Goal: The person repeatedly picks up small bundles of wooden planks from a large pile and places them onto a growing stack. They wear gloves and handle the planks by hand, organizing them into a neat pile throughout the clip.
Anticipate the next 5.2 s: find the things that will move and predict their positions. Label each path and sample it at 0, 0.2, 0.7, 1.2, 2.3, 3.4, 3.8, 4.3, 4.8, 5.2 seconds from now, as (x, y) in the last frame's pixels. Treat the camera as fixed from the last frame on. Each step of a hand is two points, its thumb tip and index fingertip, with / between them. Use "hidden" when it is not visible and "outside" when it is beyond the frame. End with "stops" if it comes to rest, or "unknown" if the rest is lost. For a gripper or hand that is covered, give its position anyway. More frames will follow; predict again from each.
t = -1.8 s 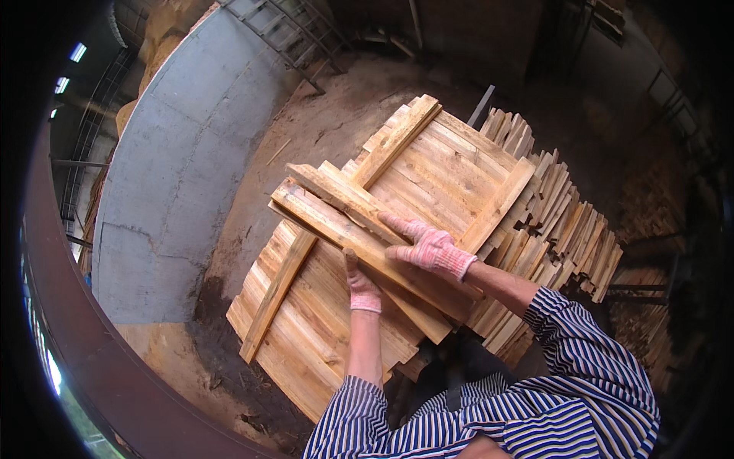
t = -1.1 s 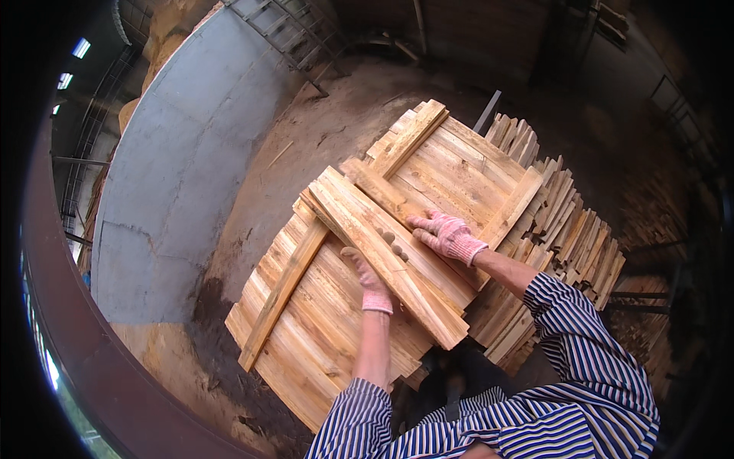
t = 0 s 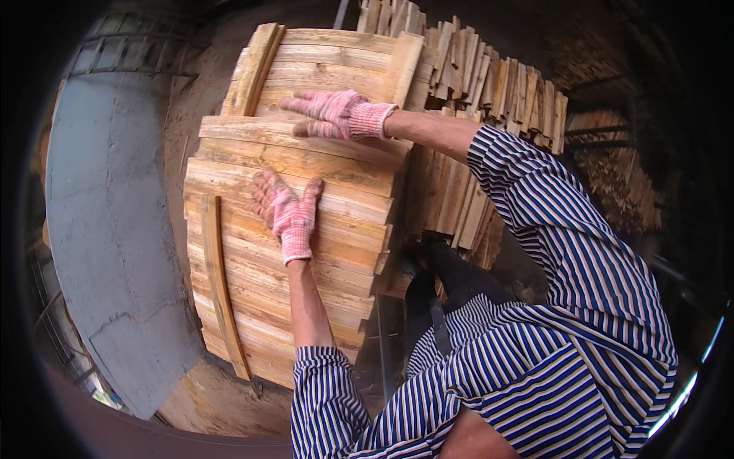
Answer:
bundle of wooden planks: hidden (433, 172) (433, 172) (442, 173) (469, 199) (434, 69) (159, 215) (272, 223) (284, 168) (301, 189)
left hand: (311, 186)/(253, 180) (402, 230)/(370, 207) (434, 215)/(405, 209) (442, 226)/(414, 216) (426, 182)/(406, 177) (465, 211)/(439, 143) (205, 271)/(170, 232) (218, 231)/(230, 214) (250, 181)/(250, 166) (259, 179)/(270, 163)
right hand: (291, 139)/(283, 104) (421, 109)/(431, 92) (452, 224)/(456, 217) (436, 196)/(434, 194) (469, 220)/(483, 199) (483, 227)/(545, 131) (292, 265)/(256, 163) (295, 119)/(275, 81) (290, 186)/(292, 128) (294, 146)/(290, 91)

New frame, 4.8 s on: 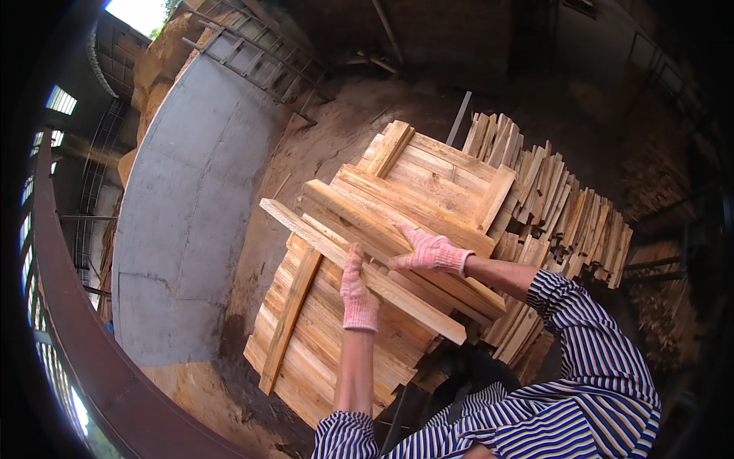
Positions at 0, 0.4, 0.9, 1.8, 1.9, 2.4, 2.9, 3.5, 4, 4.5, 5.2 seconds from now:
bundle of wooden planks: (378, 255) (384, 275) (375, 274) (400, 210) (400, 214) (430, 208) stops
bundle of pale wooden planks: hidden hidden hidden hidden hidden (533, 299) (517, 306) (523, 310) (525, 318) (511, 265) (416, 270)
left hand: (351, 254)/(352, 242) (354, 255)/(365, 245) (325, 249)/(355, 237) (420, 247)/(388, 225) (417, 249)/(385, 227) (440, 282)/(431, 260) (493, 322)/(481, 317) (474, 326)/(466, 320) (512, 350)/(505, 332) (476, 255)/(487, 243) (365, 246)/(391, 231)
right hand: (383, 271)/(393, 226) (392, 242)/(398, 196) (371, 232)/(373, 203) (405, 179)/(402, 159) (397, 186)/(396, 173) (515, 204)/(524, 191) (525, 326)/(541, 328) (516, 325)/(521, 326) (525, 346)/(512, 341) (510, 315)/(531, 263) (424, 174)/(420, 162)

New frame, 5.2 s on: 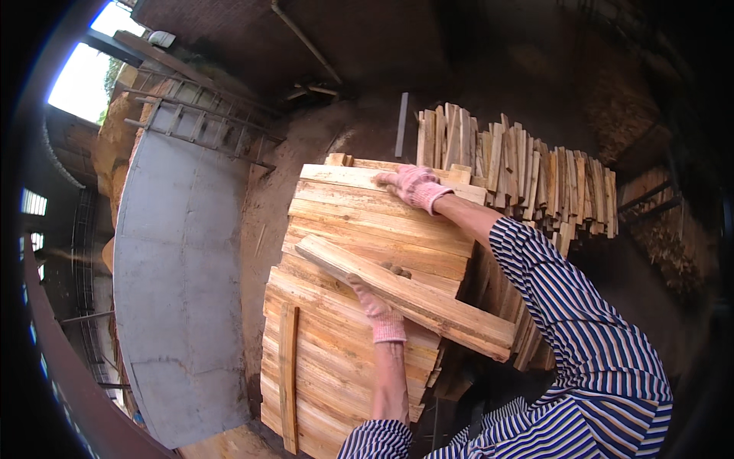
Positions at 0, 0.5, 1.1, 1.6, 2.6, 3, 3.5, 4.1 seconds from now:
bundle of pale wooden planks: (404, 296) (359, 211) (394, 187) (384, 175) stops
wide wooden plank: hidden hidden hidden (516, 278) (512, 289) (530, 292) (513, 345) (540, 299)
wooden plank: hidden hidden hidden hidden (503, 277) (515, 289) (498, 348) (551, 333)
left hand: (348, 283)/(371, 259) (347, 240)/(328, 233) (397, 240)/(360, 228) (484, 322)/(488, 299) (500, 306)/(504, 309) (524, 315)/(500, 310) (505, 363)/(505, 364) (525, 384)/(501, 356)
right hand: (389, 191)/(383, 179) (387, 236)/(367, 195) (388, 165)/(381, 153) (541, 293)/(548, 285) (504, 327)/(516, 326) (522, 304)/(531, 301) (509, 352)/(516, 346) (543, 356)/(536, 351)

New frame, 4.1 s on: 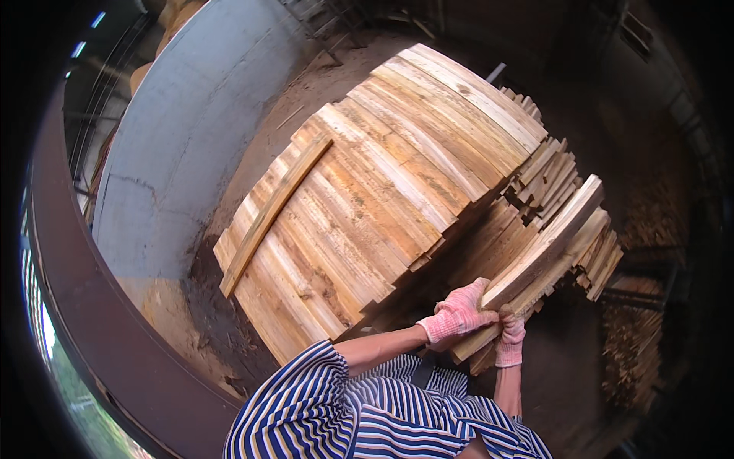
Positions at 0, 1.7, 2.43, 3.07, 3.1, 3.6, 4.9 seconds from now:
wide wooden plank: (539, 255) (466, 139) (456, 160) (463, 162) stops
wooden plank: (539, 285) (312, 276) (334, 271) (341, 271) stops
bunch of narrow wooden planks: hidden hidden hidden (532, 283) (532, 283) (512, 298) (521, 244)
left hand: (499, 317)/(486, 281) (313, 296)/(295, 267) (332, 301)/(311, 274) (413, 342)/(414, 311) (418, 341)/(416, 314) (468, 338)/(461, 334) (538, 226)/(541, 223)
right hand: (512, 314)/(508, 307) (495, 129)/(466, 116) (470, 161)/(451, 148) (540, 257)/(556, 260) (531, 274)/(545, 279) (502, 314)/(512, 319) (507, 331)/(522, 301)

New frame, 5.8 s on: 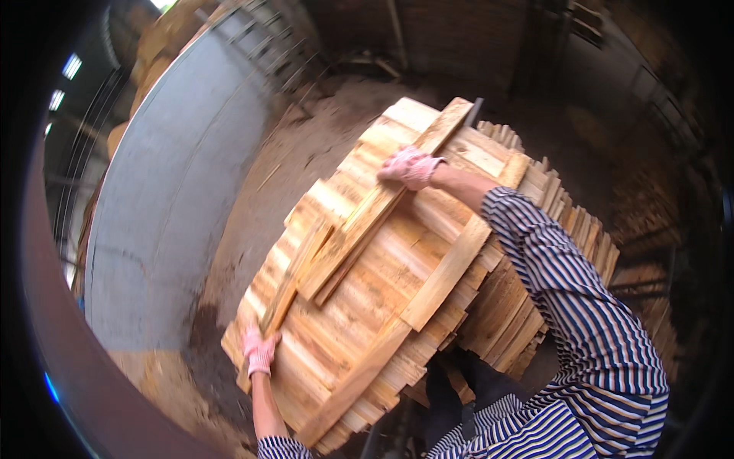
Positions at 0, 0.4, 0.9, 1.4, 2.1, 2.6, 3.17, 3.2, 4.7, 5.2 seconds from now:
bunch of narrow wooden planks: (384, 197) (383, 204) (377, 195) (368, 197) (368, 197) (368, 197) (368, 197) (368, 197) (376, 191) (370, 193)
long pale wooden plank: (557, 311) (557, 311) (557, 311) (557, 311) (539, 323) (548, 333) (398, 219) (389, 220) (293, 259) (299, 250)
left hand: (281, 334)/(255, 316) (275, 335)/(259, 312) (270, 325)/(256, 302) (268, 318)/(254, 295) (339, 325)/(332, 309) (354, 333)/(352, 321) (276, 319)/(241, 306) (282, 315)/(244, 304) (268, 334)/(252, 307) (265, 336)/(249, 309)
right hand: (404, 179)/(383, 178) (387, 203)/(367, 205) (378, 192)/(360, 193) (388, 227)/(369, 209) (523, 346)/(532, 346) (539, 340)/(541, 337) (468, 254)/(452, 211) (446, 251)/(427, 212) (381, 182)/(370, 181) (369, 189)/(361, 182)

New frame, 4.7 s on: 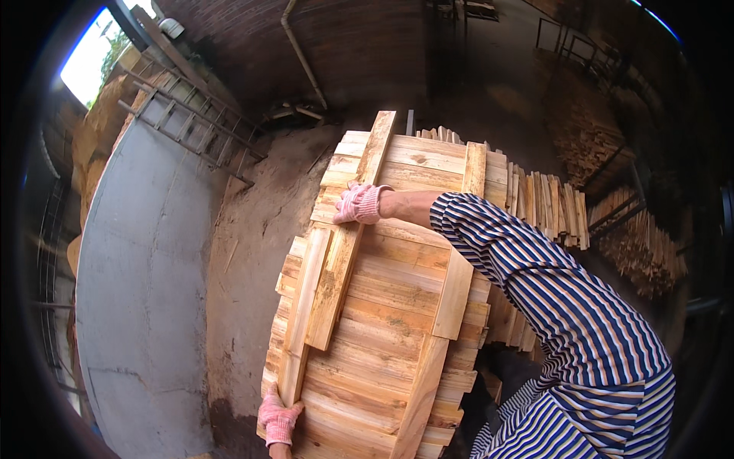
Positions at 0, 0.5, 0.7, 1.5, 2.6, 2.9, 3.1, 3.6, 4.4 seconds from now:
long pale wooden plank: (298, 321) (301, 310) (299, 310) (509, 229) stops
bundle of broad wooden planks: (511, 293) (511, 293) (511, 293) (511, 293) (508, 293) (518, 294) (521, 294) (533, 302) (548, 313)
left hand: (301, 407)/(272, 386) (298, 410)/(270, 390) (294, 410)/(267, 389) (524, 380)/(503, 362) (486, 333)/(491, 340) (509, 333)/(518, 346) (518, 322)/(521, 334) (534, 316)/(535, 323) (561, 320)/(547, 322)
right hand: (352, 216)/(340, 219) (342, 227)/(333, 223) (344, 216)/(340, 212) (558, 277)/(566, 271) (515, 305)/(528, 306) (531, 302)/(532, 299) (540, 303)/(531, 303) (545, 314)/(538, 305) (569, 315)/(557, 307)

